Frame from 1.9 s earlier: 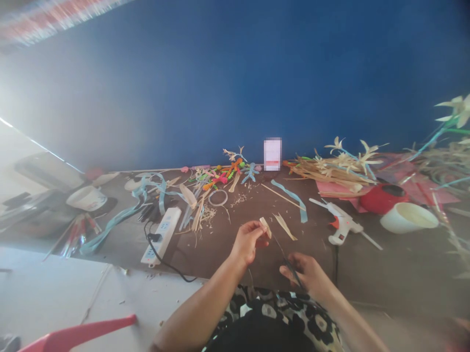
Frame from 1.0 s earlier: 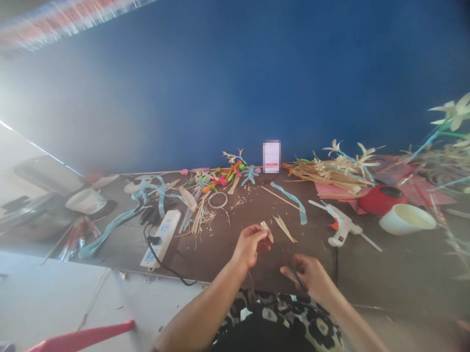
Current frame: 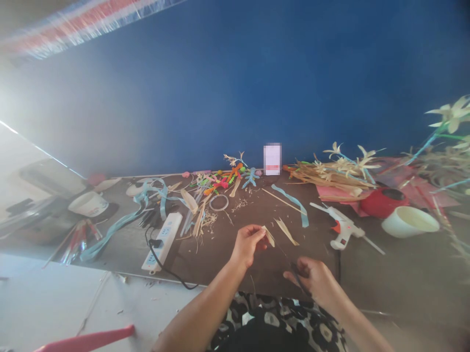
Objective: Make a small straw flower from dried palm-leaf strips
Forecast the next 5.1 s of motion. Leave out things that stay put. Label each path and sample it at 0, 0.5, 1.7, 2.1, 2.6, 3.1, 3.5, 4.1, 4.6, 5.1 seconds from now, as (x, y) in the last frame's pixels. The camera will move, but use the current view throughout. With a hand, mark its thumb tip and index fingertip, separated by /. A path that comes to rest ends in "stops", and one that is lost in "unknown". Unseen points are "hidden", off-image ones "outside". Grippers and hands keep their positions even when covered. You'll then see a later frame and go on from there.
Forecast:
black-handled scissors: (293, 269) (292, 265) (295, 264) (295, 263) (292, 238) (294, 239) (292, 228) (285, 234) (283, 233) (288, 236)
small pale palm-leaf strip: (269, 236) (269, 238) (271, 243) (272, 245) (279, 242) (279, 243) (273, 227) (267, 213) stops
left hand: (266, 230)/(266, 232) (267, 231)/(267, 235) (271, 236)/(270, 239) (272, 238)/(271, 241) (279, 246)/(279, 247) (277, 245)/(277, 246) (274, 227)/(274, 228) (267, 212)/(267, 213) stops
right hand: (286, 273)/(305, 278) (289, 272)/(305, 277) (294, 272)/(309, 274) (291, 266)/(305, 270) (282, 243)/(286, 240) (285, 241)/(289, 239) (281, 229)/(287, 227) (280, 236)/(285, 241) (279, 237)/(282, 240) (281, 238)/(291, 248)

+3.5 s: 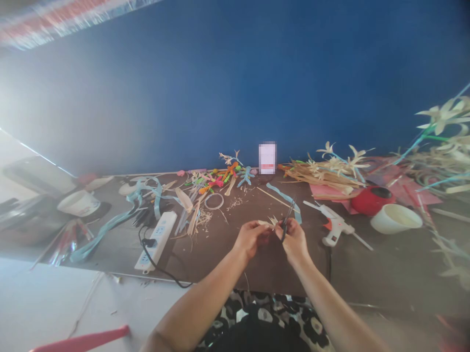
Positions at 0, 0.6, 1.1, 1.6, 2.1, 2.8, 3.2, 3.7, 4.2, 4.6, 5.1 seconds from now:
black-handled scissors: (285, 226) (278, 233) (276, 231) (281, 234) (282, 236) (282, 236) (282, 236) (282, 237) (285, 239) stops
small pale palm-leaf strip: (267, 225) (261, 211) (261, 212) (261, 213) (262, 214) (262, 214) (262, 213) (262, 214) (262, 216) (262, 219) (263, 221)
left hand: (267, 226)/(268, 226) (261, 210)/(261, 211) (262, 211)/(261, 212) (262, 212)/(262, 213) (262, 212)/(262, 215) (262, 212)/(262, 215) (262, 212)/(262, 215) (262, 212)/(263, 215) (261, 214)/(262, 216) (260, 215)/(262, 219) (259, 216)/(262, 221)
right hand: (275, 227)/(280, 225) (274, 234)/(278, 239) (272, 235)/(276, 238) (274, 236)/(284, 245) (277, 238)/(284, 246) (278, 239)/(284, 246) (278, 239)/(283, 246) (278, 241)/(285, 248) (278, 243)/(288, 249) (280, 248)/(297, 249) (283, 247)/(297, 248)

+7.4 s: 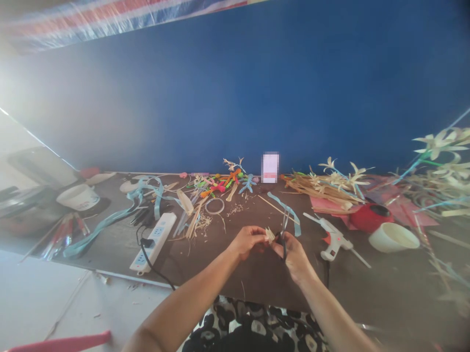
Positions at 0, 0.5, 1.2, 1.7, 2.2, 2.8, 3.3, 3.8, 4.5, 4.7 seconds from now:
black-handled scissors: (283, 240) (282, 240) (280, 242) (282, 241) (282, 259) (282, 258) (282, 258) (283, 259) (290, 245) (286, 243)
left hand: (269, 239)/(269, 237) (269, 237)/(268, 237) (268, 237)/(268, 235) (267, 236)/(267, 236) (262, 228)/(261, 228) (262, 230)/(260, 231) (263, 230)/(261, 231) (264, 230)/(261, 232) (267, 235)/(266, 236) (270, 238)/(269, 239)
right hand: (272, 242)/(276, 242) (272, 243)/(277, 242) (271, 244)/(277, 242) (271, 242)/(278, 241) (275, 264)/(283, 267) (275, 265)/(289, 268) (275, 264)/(290, 269) (276, 264)/(292, 270) (283, 250)/(282, 252) (276, 247)/(276, 244)

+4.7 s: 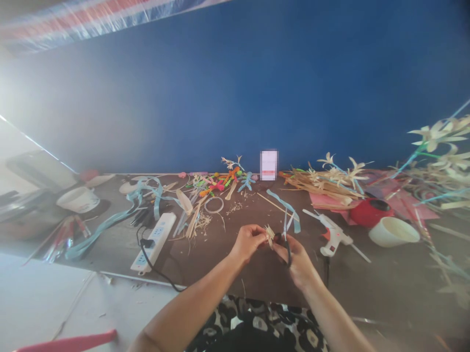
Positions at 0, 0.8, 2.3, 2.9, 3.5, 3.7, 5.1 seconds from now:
black-handled scissors: (285, 240) (285, 241) (283, 244) (283, 242) (282, 257) stops
small pale palm-leaf strip: (269, 239) (271, 238) (269, 241) (269, 237) (259, 230) stops
left hand: (268, 236)/(268, 236) (271, 240)/(276, 236) (268, 239)/(269, 241) (269, 242)/(269, 240) (260, 229)/(258, 230) stops
right hand: (274, 245)/(275, 241) (275, 248)/(274, 244) (270, 247)/(273, 244) (270, 245)/(273, 242) (274, 263)/(284, 267) (273, 265)/(285, 269) (274, 264)/(288, 271)

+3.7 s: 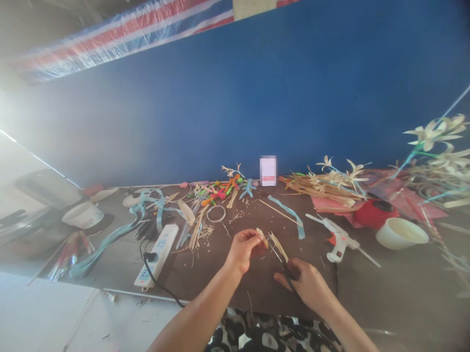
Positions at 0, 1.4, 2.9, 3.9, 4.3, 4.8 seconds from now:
black-handled scissors: (286, 267) (287, 267) (285, 247) (291, 249) (290, 247) (288, 251)
small pale palm-leaf strip: (263, 238) (263, 237) (271, 245) (272, 246) (272, 243) (269, 241)
left hand: (262, 237)/(261, 238) (262, 236)/(261, 237) (271, 247)/(272, 248) (264, 242)/(265, 242) (272, 246)/(273, 246) (276, 248)/(276, 249)
right hand: (279, 274)/(291, 278) (279, 273)/(295, 280) (274, 253)/(277, 250) (279, 254)/(281, 250) (279, 253)/(282, 248) (274, 253)/(281, 247)

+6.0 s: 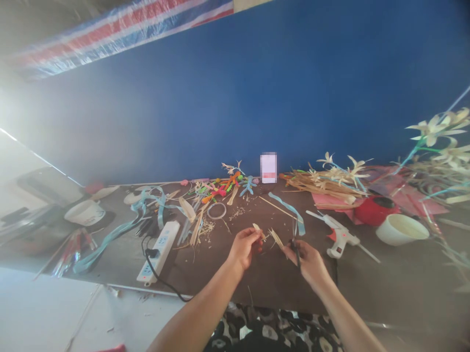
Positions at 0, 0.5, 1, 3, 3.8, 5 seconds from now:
black-handled scissors: (295, 246) (283, 254) (277, 258) (269, 253) stops
small pale palm-leaf strip: (258, 231) (259, 230) (258, 230) (270, 232) (272, 217) (271, 213)
left hand: (262, 231)/(261, 234) (263, 232)/(262, 235) (260, 231)/(261, 235) (271, 230)/(273, 234) (273, 223)/(274, 226) (269, 220)/(271, 222)
right hand: (285, 251)/(289, 249) (275, 257)/(283, 266) (275, 266)/(282, 255) unknown

